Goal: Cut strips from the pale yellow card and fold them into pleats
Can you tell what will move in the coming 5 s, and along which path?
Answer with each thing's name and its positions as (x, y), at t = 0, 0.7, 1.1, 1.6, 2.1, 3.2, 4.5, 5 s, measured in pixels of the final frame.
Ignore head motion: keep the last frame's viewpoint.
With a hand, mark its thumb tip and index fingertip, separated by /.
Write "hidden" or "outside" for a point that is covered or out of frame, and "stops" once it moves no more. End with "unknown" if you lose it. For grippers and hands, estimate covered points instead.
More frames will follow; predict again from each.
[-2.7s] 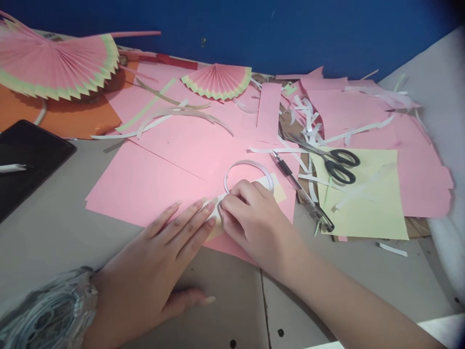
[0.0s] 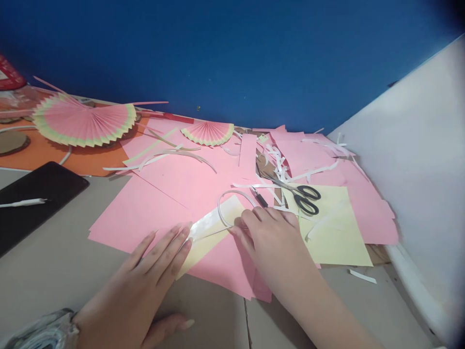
pale yellow card strip: (198, 242) (197, 244) (196, 246) (189, 253) (191, 249) (201, 245) stops
thin white tape roll: (236, 210) (249, 200) stops
black and clear pen: (262, 201) (275, 222) stops
left hand: (186, 311)/(195, 247) (186, 308)/(195, 246) (187, 309)/(197, 249) (189, 329)/(204, 262) (192, 326)/(205, 257) (191, 318)/(202, 251) (195, 320)/(205, 247) (194, 317)/(204, 248)
right hand: (237, 225)/(244, 229) (225, 231)/(217, 210) (216, 231)/(221, 237) (212, 228)/(217, 235) (217, 227)/(220, 239) (214, 230)/(219, 241) (214, 225)/(216, 236) (212, 226)/(215, 235)

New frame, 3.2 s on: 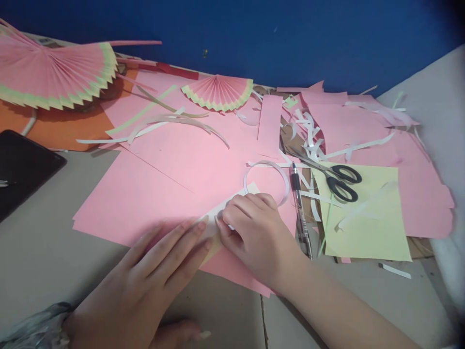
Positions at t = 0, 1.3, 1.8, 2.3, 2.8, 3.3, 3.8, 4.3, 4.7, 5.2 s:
pale yellow card strip: (211, 237) (213, 235) (212, 237) (211, 238) (205, 240) (207, 240) (208, 244) (215, 242) (216, 236) (224, 233)
left hand: (201, 315)/(212, 245) (205, 318)/(215, 240) (204, 315)/(214, 240) (220, 315)/(223, 230) (187, 327)/(207, 253) (191, 326)/(208, 255) (189, 323)/(205, 255) (203, 339)/(219, 261) outside/(229, 235) (219, 342)/(223, 234)
right hand: (226, 219)/(232, 232) (226, 214)/(229, 226) (224, 215)/(227, 224) (222, 216)/(226, 224) (225, 215)/(230, 221) (242, 208)/(238, 211) (282, 195)/(266, 178) (239, 215)/(230, 206) (229, 220)/(241, 223) (230, 213)/(239, 218)

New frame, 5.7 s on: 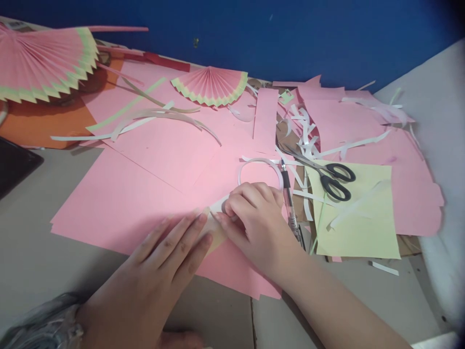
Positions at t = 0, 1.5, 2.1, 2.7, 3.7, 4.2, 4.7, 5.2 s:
pale yellow card strip: (215, 231) (214, 233) (211, 235) (211, 243) (202, 241) (206, 244) (204, 241) (203, 240)
left hand: (200, 335)/(213, 239) (209, 328)/(212, 238) (214, 340)/(207, 239) (206, 281)/(214, 246) (206, 296)/(220, 238) stops
right hand: (222, 212)/(231, 220) (221, 210)/(229, 219) (218, 209)/(226, 216) (215, 218)/(220, 222) (218, 214)/(228, 219) (221, 214)/(229, 222) (224, 210)/(226, 217) (223, 209)/(226, 214)

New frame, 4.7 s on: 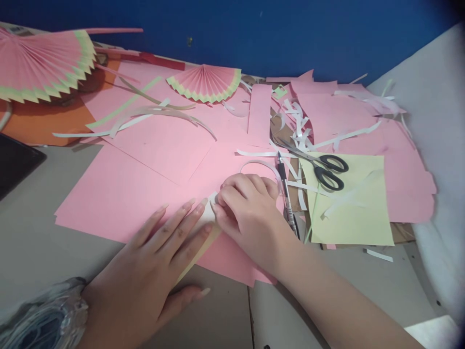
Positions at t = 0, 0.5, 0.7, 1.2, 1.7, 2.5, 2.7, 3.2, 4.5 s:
pale yellow card strip: (202, 231) (201, 230) (201, 230) (201, 235) (207, 234) (205, 229) (206, 230) (206, 231) (178, 278)
left hand: (207, 284)/(216, 228) (207, 284)/(216, 227) (207, 285)/(216, 229) (205, 285)/(214, 228) (212, 274)/(213, 225) (203, 272)/(219, 223) (204, 274)/(220, 224) (203, 271)/(218, 225) (226, 237)/(214, 229)
right hand: (220, 201)/(222, 208) (219, 200)/(222, 205) (219, 200)/(222, 205) (219, 201)/(223, 201) (225, 200)/(222, 201) (221, 201)/(225, 202) (221, 200)/(226, 203) (220, 200)/(222, 195) (247, 208)/(246, 204)

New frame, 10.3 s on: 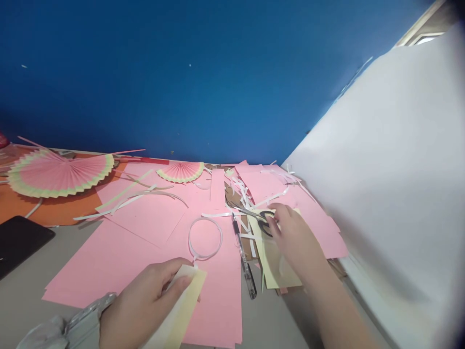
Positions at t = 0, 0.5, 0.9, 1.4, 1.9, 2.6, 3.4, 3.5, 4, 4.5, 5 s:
pale yellow card strip: (177, 314) (176, 316) (173, 325) (170, 334) (167, 336) (163, 343) outside outside outside outside outside
black-handled scissors: (257, 217) (263, 221) (267, 222) (277, 225) (289, 283) (248, 300) (228, 299) (228, 299) (226, 299) (225, 298) (224, 296)
left hand: (195, 270)/(189, 293) (192, 272)/(179, 294) (194, 271)/(185, 292) (195, 273)/(190, 292) (194, 277)/(172, 293) (191, 285)/(161, 299) (193, 294)/(170, 307) (193, 294)/(170, 307) (194, 292)/(168, 305) (197, 289)/(166, 304) (197, 288)/(169, 305)
right hand: (271, 216)/(266, 211) (277, 229)/(274, 226) (279, 230)/(280, 229) (285, 230)/(288, 230) (287, 316)/(263, 284) outside/(237, 327) outside/(226, 330) outside/(226, 331) outside/(238, 331) outside/(238, 330) (239, 347)/(234, 328)

